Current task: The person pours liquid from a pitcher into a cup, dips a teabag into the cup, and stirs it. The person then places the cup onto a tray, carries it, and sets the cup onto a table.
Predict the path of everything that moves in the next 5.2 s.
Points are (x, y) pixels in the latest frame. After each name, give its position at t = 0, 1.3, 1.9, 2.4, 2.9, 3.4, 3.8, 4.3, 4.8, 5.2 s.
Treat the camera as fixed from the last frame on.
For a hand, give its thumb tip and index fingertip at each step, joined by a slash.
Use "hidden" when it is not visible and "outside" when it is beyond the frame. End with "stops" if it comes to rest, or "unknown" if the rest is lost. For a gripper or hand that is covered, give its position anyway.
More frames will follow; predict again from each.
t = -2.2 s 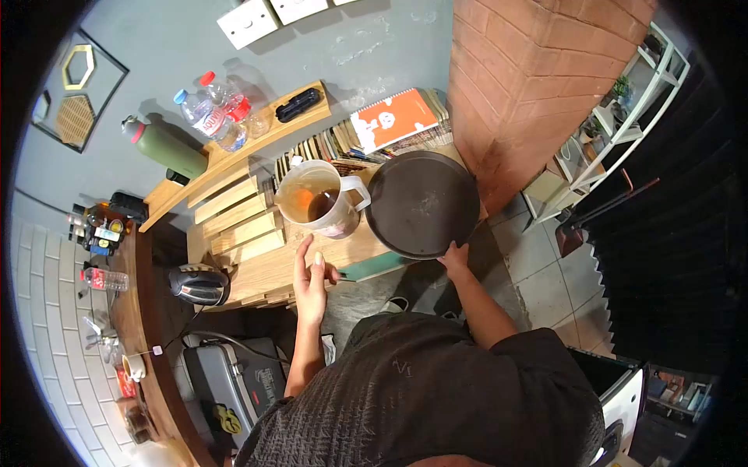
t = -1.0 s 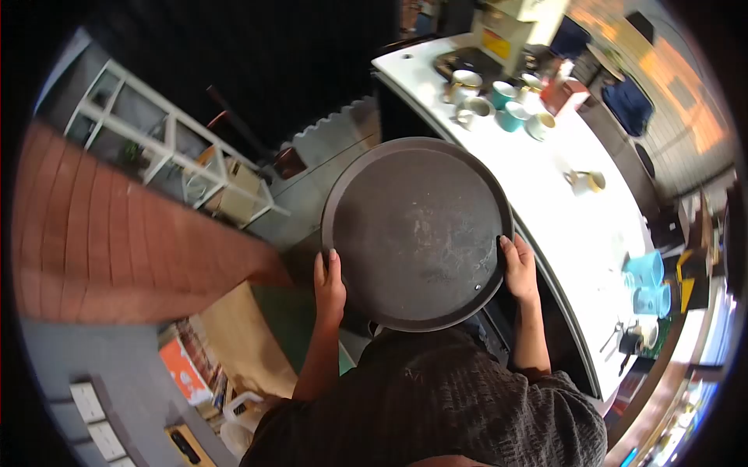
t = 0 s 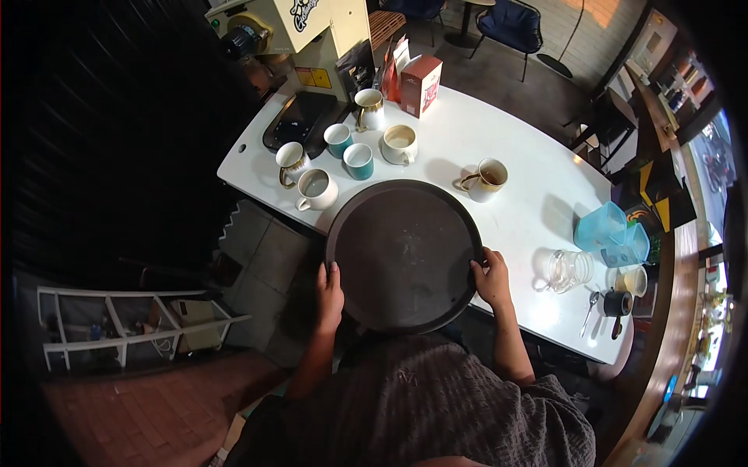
round dark brown serving tray: (404, 256) (405, 247) (420, 244) (439, 236) (439, 236) (441, 237) (407, 283) (249, 352) (173, 285) (141, 213)
white mug with gold handle: (487, 180) (488, 179) (502, 176) (458, 210) (448, 215) (445, 219) (418, 267) (245, 336) (164, 277) (133, 208)
left hand: (335, 263)/(331, 258) (333, 270)/(334, 262) (355, 268)/(350, 259) (376, 257)/(368, 246) (375, 256)/(363, 243) (376, 247)/(363, 245) (333, 302)/(322, 293) (213, 377)/(205, 366) (157, 323)/(159, 322) (125, 247)/(127, 246)
right hand: (475, 264)/(482, 249) (455, 176)/(458, 176) (495, 194)/(488, 201) (462, 234)/(458, 242) (485, 227)/(488, 226) (505, 225)/(507, 217) (495, 261)/(497, 254) (325, 314)/(326, 306) (202, 237)/(202, 235) (164, 172)/(169, 170)

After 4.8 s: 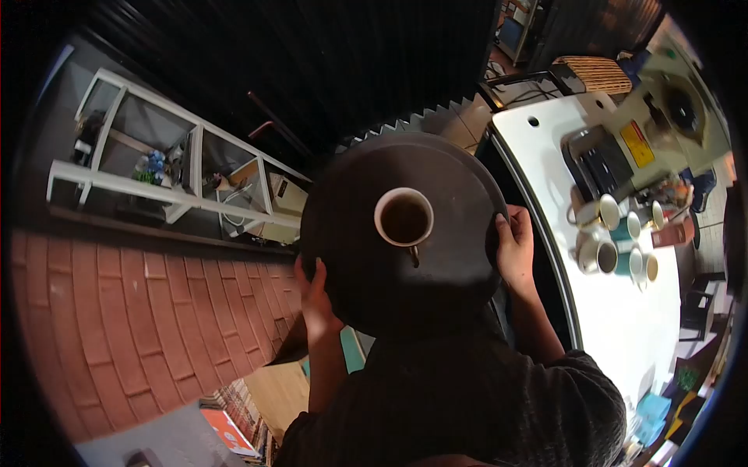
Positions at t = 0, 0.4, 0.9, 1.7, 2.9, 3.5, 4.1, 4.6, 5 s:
round dark brown serving tray: (404, 235) (389, 77) (428, 11) (550, 15) (619, 46) (642, 52) (676, 83) (684, 95) (689, 95)
white mug with gold handle: (404, 218) (382, 62) (435, 4) (557, 16) (625, 49) (647, 57) (677, 85) (686, 97) (690, 97)
left hand: (319, 261)/(310, 248) (316, 98)/(310, 96) (382, 2)/(381, 3) outside/(539, 0) (612, 32)/(615, 41) (635, 39)/(638, 46) (663, 63)/(664, 70) (673, 76)/(672, 83) (677, 77)/(678, 83)
right hand: (502, 215)/(500, 210) (464, 64)/(474, 70) (485, 23)/(496, 32) (570, 38)/(580, 51) (627, 57)/(634, 68) (651, 66)/(655, 74) (687, 101)/(690, 108) (696, 111)/(698, 117) (699, 112)/(703, 117)

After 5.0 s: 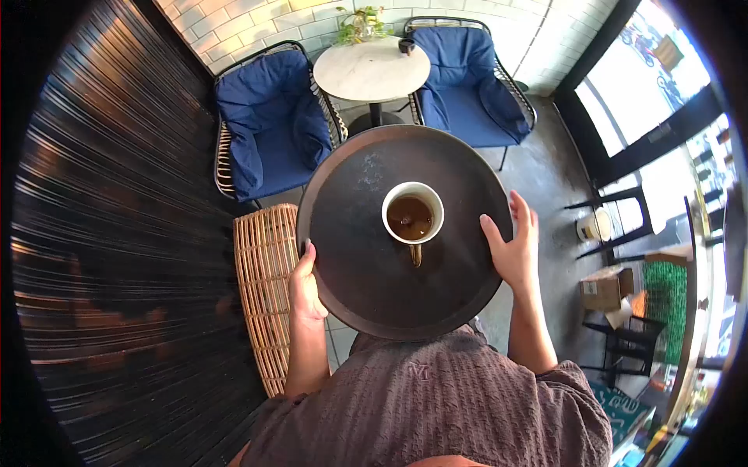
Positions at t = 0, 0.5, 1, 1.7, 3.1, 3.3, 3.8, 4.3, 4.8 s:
round dark brown serving tray: (404, 232) (405, 108) (358, 78) (282, 100) (291, 99) (297, 103) (316, 142) (431, 277) (491, 397)
white mug with gold handle: (413, 214) (408, 70) (356, 45) (342, 37) (327, 59) (327, 60) (327, 60) (327, 60) hidden
left hand: (309, 241)/(331, 232) (330, 127)/(351, 117) (298, 96)/(315, 90) (238, 118)/(249, 119) (264, 117)/(269, 118) (274, 126)/(279, 126) (311, 173)/(312, 168) (481, 335)/(463, 325) (539, 393)/(525, 391)
right hand: (489, 218)/(509, 196) (431, 95)/(424, 97) (362, 58)/(360, 63) (344, 44)/(345, 49) (331, 63)/(333, 67) (335, 63)/(340, 66) (317, 106)/(317, 116) (375, 223)/(364, 213) (431, 404)/(423, 396)

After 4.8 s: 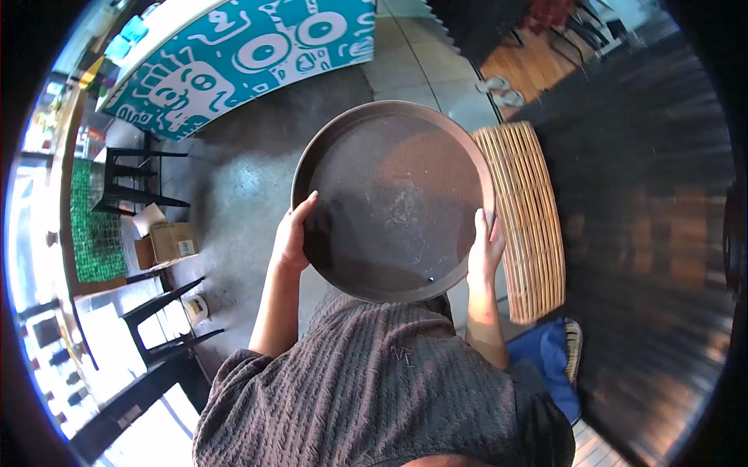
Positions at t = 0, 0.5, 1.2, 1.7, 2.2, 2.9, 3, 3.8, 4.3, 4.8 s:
round dark brown serving tray: (393, 202) (433, 38) outside outside outside outside outside outside outside outside
left hand: (310, 196)/(326, 195) (349, 47)/(360, 47) outside outside outside outside outside outside outside outside
right hand: (483, 213)/(479, 212) (515, 55)/(512, 58) outside outside outside outside outside outside outside outside

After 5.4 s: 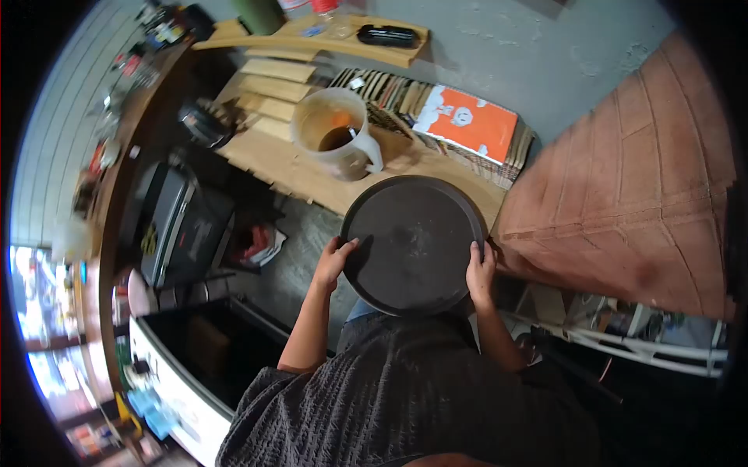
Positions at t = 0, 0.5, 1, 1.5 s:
round dark brown serving tray: (414, 245) (422, 224) (431, 214) (434, 214)
left hand: (355, 240)/(344, 236) (373, 202)/(369, 198) (379, 185)/(385, 187) (370, 201)/(372, 200)

